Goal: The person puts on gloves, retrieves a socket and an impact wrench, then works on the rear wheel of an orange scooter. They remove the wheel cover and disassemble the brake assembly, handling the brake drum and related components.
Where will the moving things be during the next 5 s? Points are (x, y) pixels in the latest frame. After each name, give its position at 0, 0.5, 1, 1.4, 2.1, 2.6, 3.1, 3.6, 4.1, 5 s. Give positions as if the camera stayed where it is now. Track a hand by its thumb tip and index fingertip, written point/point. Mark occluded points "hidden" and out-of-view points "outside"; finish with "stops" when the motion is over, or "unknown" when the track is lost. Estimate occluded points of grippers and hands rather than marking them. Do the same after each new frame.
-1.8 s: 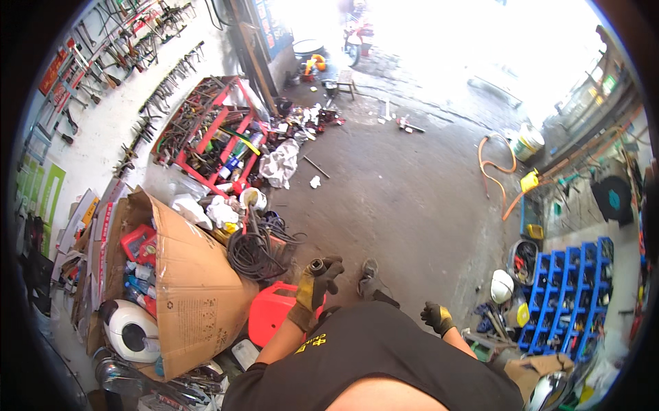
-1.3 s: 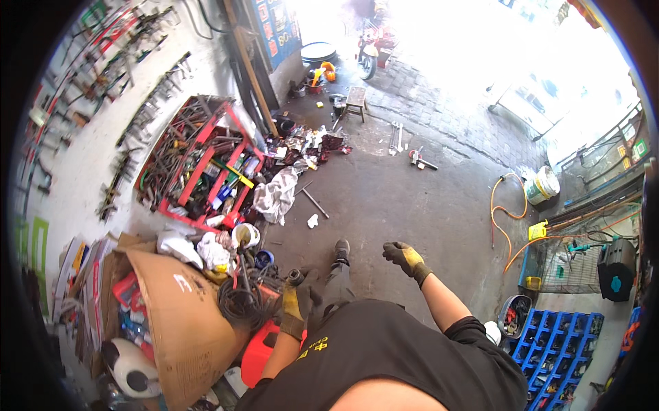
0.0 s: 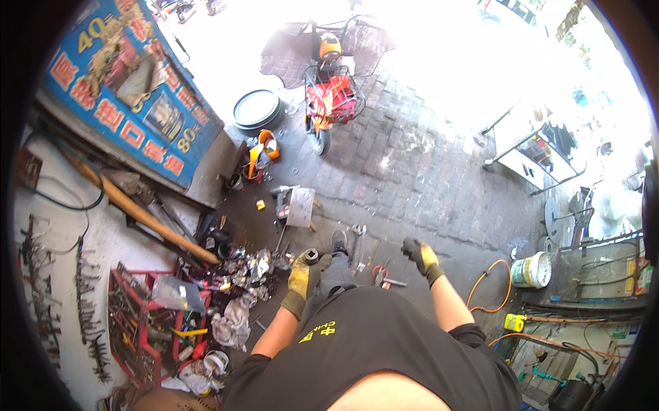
long black socket: (311, 256) (328, 174) (305, 183) (322, 194) (326, 221) (353, 233) (361, 245) (331, 241) (292, 209) (290, 207)
left hand: (330, 258)/(329, 254) (337, 175)/(330, 172) (318, 179)/(316, 181) (335, 185)/(337, 188) (335, 207)/(332, 212) (359, 216)/(357, 221) (361, 229)/(360, 231) (333, 224)/(333, 227) (301, 196)/(297, 201) (291, 197)/(288, 198)
right hand: (405, 241)/(403, 244) (433, 234)/(432, 243) (404, 117)/(405, 123) (388, 130)/(390, 135) (387, 125)/(392, 132) (367, 121)/(371, 126) (351, 119)/(355, 124) (380, 124)/(384, 130) (373, 139)/(377, 145) (282, 202)/(286, 202)

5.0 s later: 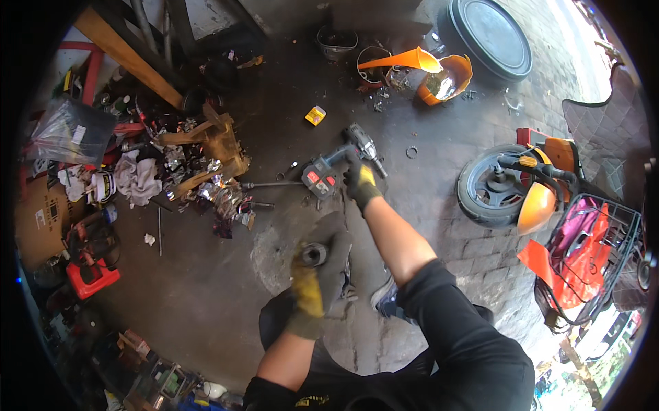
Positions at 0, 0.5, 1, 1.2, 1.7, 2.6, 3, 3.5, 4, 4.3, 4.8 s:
long black socket: (313, 255) (314, 195) (450, 140) (456, 171) (438, 189) (470, 229) (478, 227) (485, 240) (504, 243) (508, 242) (499, 235)
cordless impact wrench: (340, 157) (354, 168) (410, 244) (415, 246) (444, 256) (498, 272) (514, 270) (520, 261) (537, 272) (533, 286) (503, 285)
small silver socket: (380, 170) (394, 166) (417, 199) (423, 204) (415, 220) hidden hidden hidden (441, 217) stops
left hand: (338, 245)/(334, 232) (315, 171)/(313, 147) (465, 157)/(465, 147) (457, 186)/(457, 176) (435, 196)/(436, 186) (468, 241)/(468, 224) (475, 241)/(480, 215) (488, 236)/(501, 223) (503, 245)/(519, 231) (511, 247)/(522, 240) (503, 248)/(503, 243)
right hand: (341, 157)/(345, 159) (342, 161)/(356, 161) (398, 244)/(416, 227) (403, 249)/(419, 233) (430, 244)/(419, 241) (482, 267)/(474, 259) (502, 266)/(496, 260) (506, 256)/(506, 248) (523, 265)/(527, 255) (521, 278)/(525, 265) (502, 272)/(498, 260)

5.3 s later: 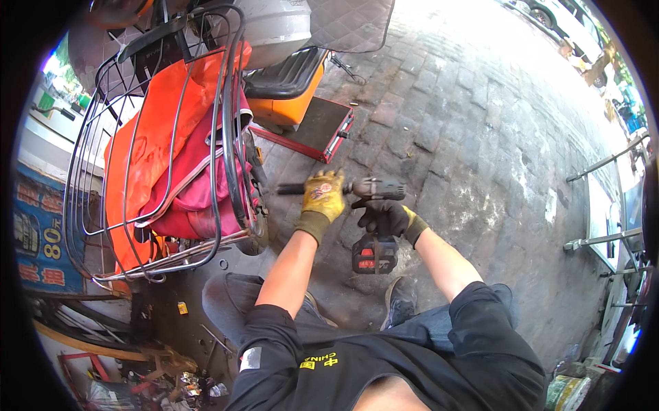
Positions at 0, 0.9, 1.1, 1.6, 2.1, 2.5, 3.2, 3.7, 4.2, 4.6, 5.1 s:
long black socket: (312, 188) (367, 144) (369, 144) (365, 145) (364, 142) (365, 142) (366, 140) (366, 138) stops
cordless impact wrench: (377, 218) (400, 191) (400, 188) (397, 189) (401, 186) (401, 186) (400, 185) (403, 184) stops
orange scooter with wire basket: (183, 164) (183, 164) (183, 164) (183, 164) (180, 163) (177, 156) (168, 152) (157, 148) (154, 127) (184, 112) (180, 107)
left hand: (337, 192)/(339, 176) (296, 224)/(305, 201) (297, 228)/(303, 207) (149, 271)/(132, 251) (149, 256)/(130, 240) (146, 252)/(126, 238) (137, 240)/(113, 228) (125, 240)/(103, 234) (130, 233)/(107, 224) (139, 212)/(111, 210) (150, 213)/(119, 214)
right hand: (370, 203)/(357, 208) (400, 170)/(391, 168) (400, 166)/(390, 169) (396, 171)/(389, 177) (397, 170)/(390, 174) (398, 169)/(393, 174) (399, 168)/(394, 172) (401, 166)/(396, 169) (400, 166)/(396, 169) (399, 165)/(388, 165) (403, 164)/(391, 166)

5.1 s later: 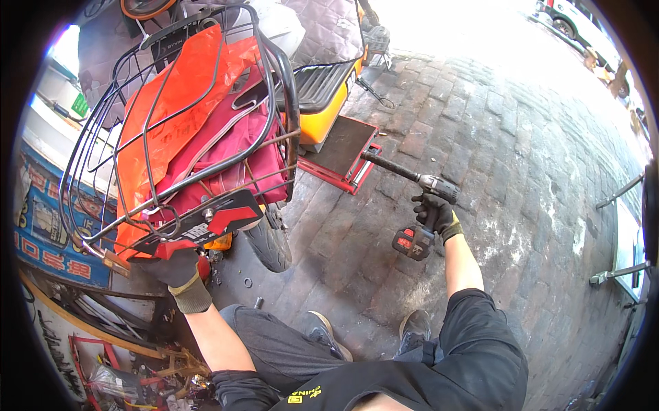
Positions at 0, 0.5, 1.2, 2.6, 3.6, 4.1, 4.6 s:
long black socket: (390, 165) (392, 167) (393, 167) (368, 238) (390, 236) stops
cordless impact wrench: (427, 214) (442, 225) (421, 235) stops
orange scooter with wire basket: (201, 144) (203, 138) (176, 140) (163, 134) (164, 165) (188, 154) (199, 156)
left hand: (176, 232)/(147, 229) (153, 249)/(163, 221) (151, 205)/(169, 191) (213, 206)/(229, 207) (224, 229)/(231, 220) (230, 225)/(239, 224) (241, 237)/(242, 235)
right hand: (427, 197)/(415, 199) (445, 206)/(433, 207) (416, 165)/(419, 172) (368, 223)/(367, 219) (287, 197)/(287, 211) (276, 205)/(281, 207) (321, 170)/(315, 189)

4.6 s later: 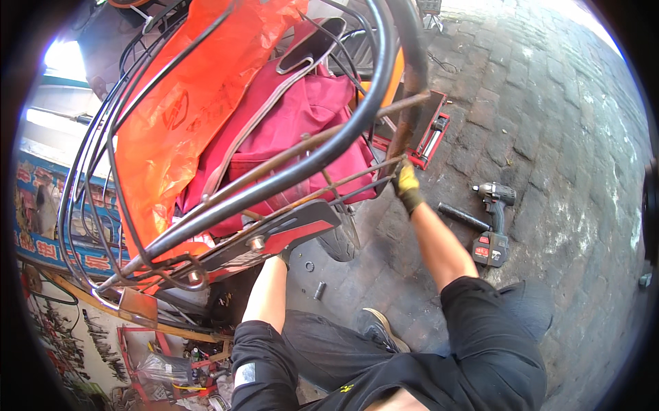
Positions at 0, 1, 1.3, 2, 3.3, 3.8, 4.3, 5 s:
orange scooter with wire basket: (247, 139) (321, 99) (327, 88) (315, 102) (306, 112) (242, 149) (265, 133) (261, 155)
left hand: (301, 220)/(302, 216) (314, 207)/(312, 195) (313, 207)/(311, 195) (309, 209)/(308, 197) (320, 195)/(322, 196) (262, 188)/(280, 194) (357, 261)/(354, 263) (283, 227)/(284, 216)
right hand: (390, 145)/(383, 166) (390, 190)/(398, 210) (392, 196)/(398, 223) (388, 208)/(398, 232) (365, 183)/(356, 171) (329, 182)/(321, 170) (394, 164)/(386, 148) (496, 200)/(504, 196)

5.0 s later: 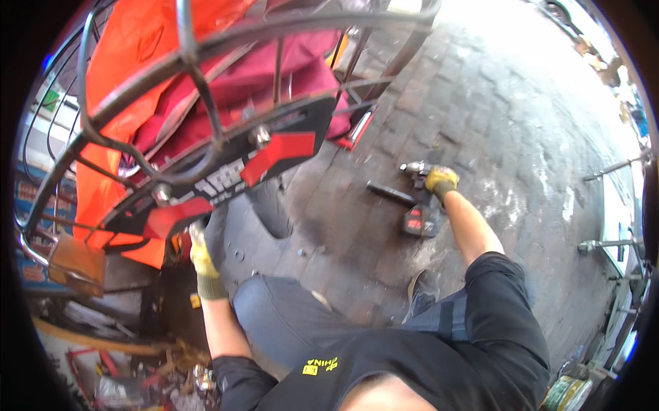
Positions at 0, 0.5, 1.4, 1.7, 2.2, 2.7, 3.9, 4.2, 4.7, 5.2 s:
cordless impact wrench: (424, 195) (425, 197) (406, 197) (377, 219) (357, 255) (354, 256) (341, 245) hidden hidden hidden
small silver socket: hidden hidden (257, 264) (294, 251) (308, 251) (295, 254) hidden hidden hidden hidden
left hand: (217, 207)/(218, 195) (267, 281)/(250, 279) (265, 262)/(262, 264) (301, 256)/(298, 250) (315, 258)/(310, 243) (282, 249)/(287, 243) (289, 257)/(295, 247) (282, 256)/(291, 244) (346, 407)/(339, 409) (348, 388)/(338, 382)
right hand: (424, 179)/(431, 176) (418, 202)/(435, 201) (401, 197)/(404, 194) (367, 209)/(358, 212) (344, 262)/(348, 262) (340, 262)/(340, 263) (364, 268)/(343, 258) (364, 257)/(352, 247) (365, 243)/(359, 240) (359, 246)/(356, 245)

